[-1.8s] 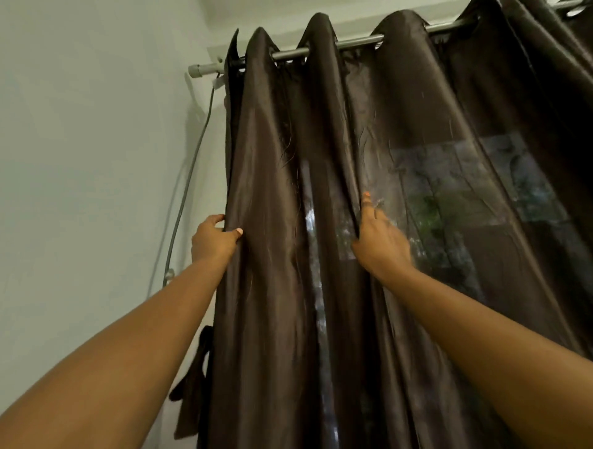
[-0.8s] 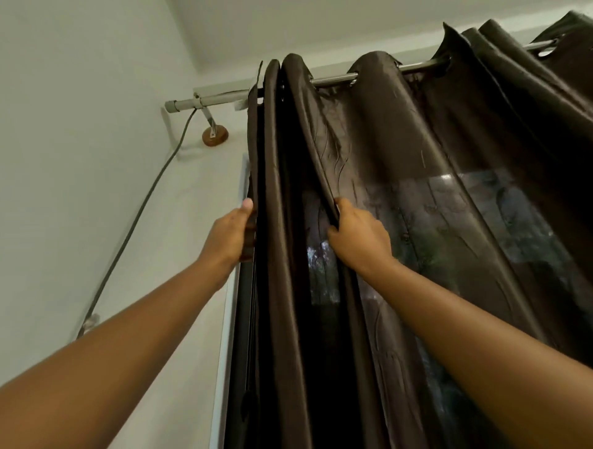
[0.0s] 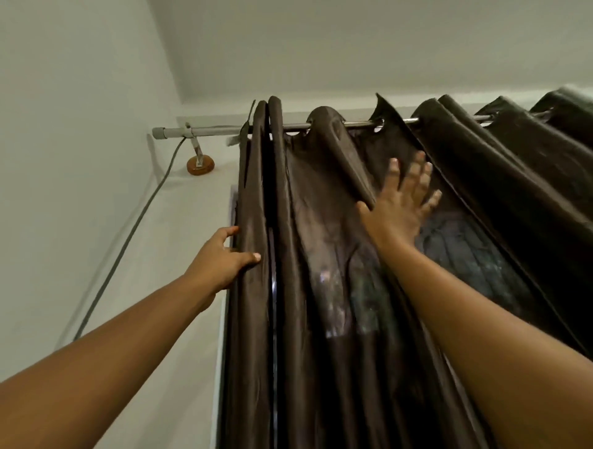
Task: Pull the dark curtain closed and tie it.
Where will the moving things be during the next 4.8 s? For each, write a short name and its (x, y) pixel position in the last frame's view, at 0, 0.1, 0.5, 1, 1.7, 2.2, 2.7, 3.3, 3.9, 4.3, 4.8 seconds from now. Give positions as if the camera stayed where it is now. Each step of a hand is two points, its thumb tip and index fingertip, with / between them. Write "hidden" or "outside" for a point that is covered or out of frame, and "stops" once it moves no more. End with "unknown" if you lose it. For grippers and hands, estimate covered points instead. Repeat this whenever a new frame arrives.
dark brown curtain panel: (343, 278) (351, 272) (282, 279) (279, 282) (297, 320) outside outside outside outside outside outside
left hand: (261, 253)/(242, 228) (269, 251)/(248, 226) (242, 227)/(233, 226) (265, 250)/(237, 238) (297, 286)/(290, 278) outside outside outside outside outside outside
right hand: (357, 204)/(394, 163) (381, 230)/(446, 190) (283, 220)/(277, 210) (280, 243)/(294, 225) (312, 297)/(279, 302) outside outside outside outside outside outside

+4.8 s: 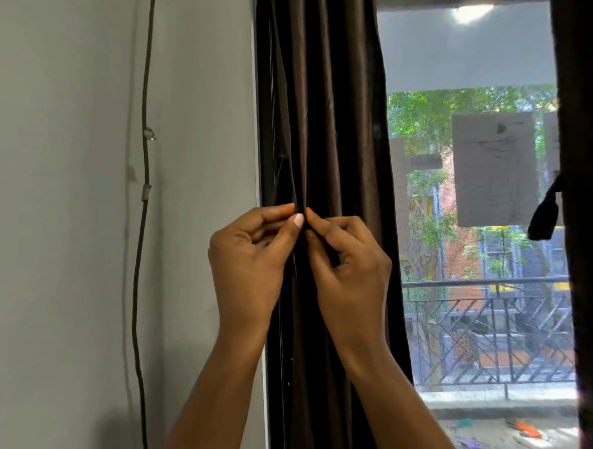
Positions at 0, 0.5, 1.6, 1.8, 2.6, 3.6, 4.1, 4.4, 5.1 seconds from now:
dark brown curtain panel: (334, 208) (337, 212) (338, 204) (341, 203) (340, 217) (370, 199) (379, 201) (385, 202) (367, 210)
left hand: (300, 215)/(296, 200) (299, 214)/(289, 203) (305, 216)/(300, 208) (309, 217)/(307, 209) (308, 206)/(306, 202) (345, 214)/(343, 204) (360, 212)/(359, 204) (365, 213)/(364, 199) (342, 211)/(333, 204)
right hand: (312, 231)/(310, 202) (295, 241)/(289, 223) (315, 230)/(314, 210) (317, 230)/(315, 207) (354, 209)/(371, 187) (351, 225)/(347, 211) (370, 227)/(365, 210) (372, 228)/(367, 211) (398, 220)/(397, 202)

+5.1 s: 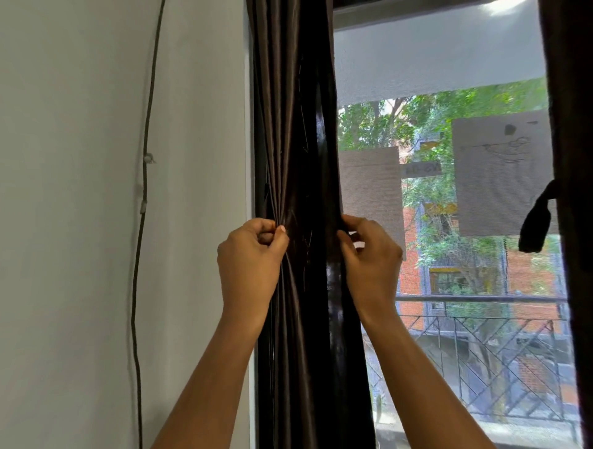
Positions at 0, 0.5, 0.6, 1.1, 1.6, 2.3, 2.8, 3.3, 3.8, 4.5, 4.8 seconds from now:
dark brown curtain panel: (309, 222) (312, 214) (312, 214) (311, 216) (310, 222) (304, 224) (312, 217) (296, 218) (283, 221) stops
left hand: (281, 224)/(277, 217) (303, 221)/(296, 210) (301, 221)/(297, 211) (297, 218)/(301, 218) (294, 220)/(292, 225) (283, 224)/(275, 218) (304, 222)/(299, 216) (284, 220)/(282, 223) (260, 220)/(257, 220) (272, 221)/(263, 209) (284, 218)/(276, 213)
right hand: (342, 232)/(341, 214) (312, 232)/(311, 220) (311, 231)/(310, 219) (307, 239)/(301, 224) (334, 227)/(342, 208) (330, 231)/(331, 217) (312, 237)/(308, 224) (289, 248)/(281, 220) (308, 226)/(327, 212) (292, 231)/(295, 218) (291, 241)/(285, 234)

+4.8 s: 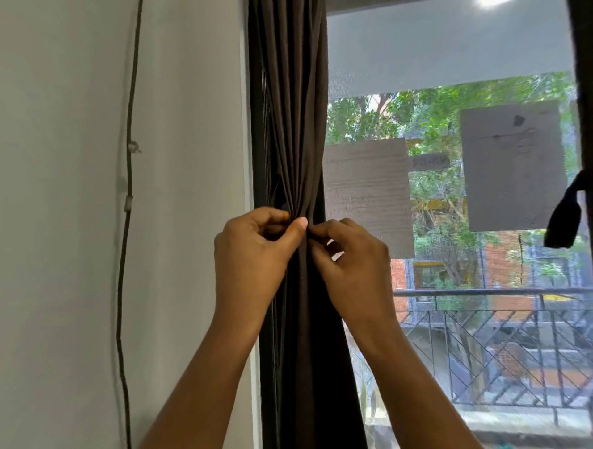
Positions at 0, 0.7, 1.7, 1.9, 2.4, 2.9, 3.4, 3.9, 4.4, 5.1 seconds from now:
dark brown curtain panel: (304, 218) (315, 194) (278, 193) (266, 194) (264, 198) (302, 185) (306, 179) (304, 181) (301, 183) (300, 201)
left hand: (304, 212)/(294, 206) (315, 177)/(302, 168) (267, 178)/(258, 175) (248, 177)/(239, 172) (246, 177)/(236, 172) (283, 162)/(274, 155) (302, 166)/(291, 160) (305, 174)/(300, 169) (302, 171)/(297, 182) (288, 181)/(284, 186)
right hand: (311, 239)/(303, 230) (324, 189)/(321, 176) (334, 204)/(331, 195) (300, 207)/(306, 197) (281, 191)/(289, 191) (341, 156)/(347, 153) (318, 171)/(328, 164) (307, 187)/(308, 176) (302, 233)/(292, 189) (335, 253)/(338, 245)

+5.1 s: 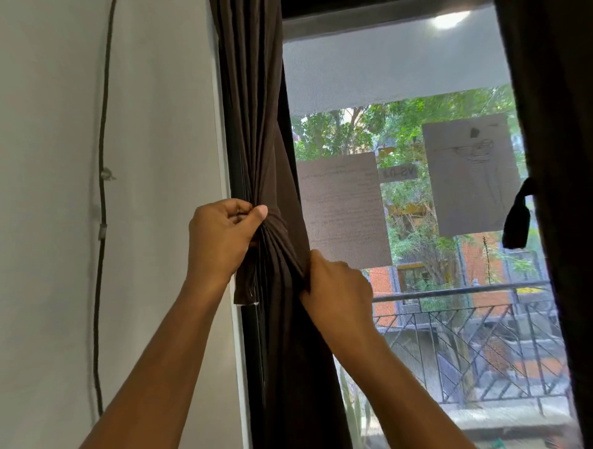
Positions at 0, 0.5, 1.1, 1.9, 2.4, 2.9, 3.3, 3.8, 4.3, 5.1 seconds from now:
dark brown curtain panel: (276, 222) (270, 225) (257, 218) (260, 201) (265, 200) (275, 206) (276, 206) (279, 204) (279, 205) (268, 197)
dark fabric curtain tie: (246, 278) (246, 278) (246, 278) (246, 278) (246, 278) (246, 278) (227, 262) (246, 254) (263, 252) (266, 248)
left hand: (263, 203)/(260, 208) (257, 206)/(254, 212) (248, 206)/(243, 215) (240, 191)/(235, 192) (263, 192)/(258, 191) (251, 203)/(270, 202) (257, 206)/(275, 204) (253, 220)/(259, 215) (271, 210)/(260, 182) (278, 195)/(253, 184)
right hand: (313, 270)/(315, 262) (306, 323)/(318, 302) (274, 311)/(296, 318) (294, 180)/(296, 181) (273, 208)/(266, 195) (262, 224)/(275, 205) (269, 219)/(279, 209) (277, 216)/(281, 211) (275, 215)/(279, 209) (268, 214)/(267, 206)

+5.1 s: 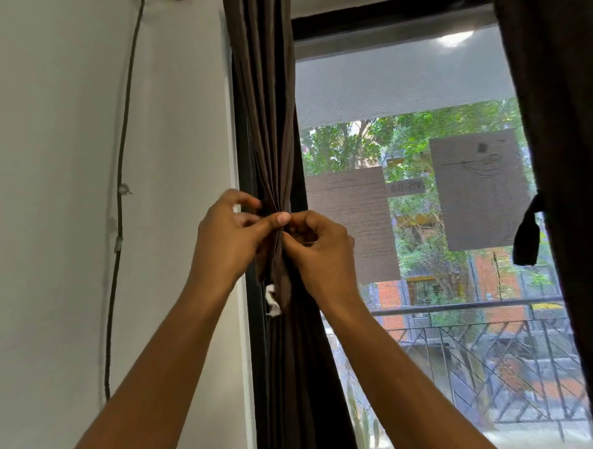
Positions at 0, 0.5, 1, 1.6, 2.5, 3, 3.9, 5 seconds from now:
dark brown curtain panel: (278, 213) (281, 210) (282, 218) (281, 218) (286, 217) (296, 220) stops
dark fabric curtain tie: (276, 264) (279, 261) (277, 260) (320, 223) (303, 182) (318, 175) (321, 181) (307, 206)
left hand: (288, 210)/(264, 200) (285, 213)/(274, 201) (277, 210)/(279, 209) (268, 211)/(256, 201) (282, 180)/(279, 175) (304, 181)/(316, 165) (293, 175)/(302, 167) (272, 212)/(287, 201)
right hand: (278, 229)/(277, 221) (280, 231)/(277, 220) (320, 241)/(305, 228) (324, 219)/(320, 218) (305, 209)/(291, 193) (309, 173)/(310, 167) (288, 211)/(303, 203) (297, 203)/(303, 197)

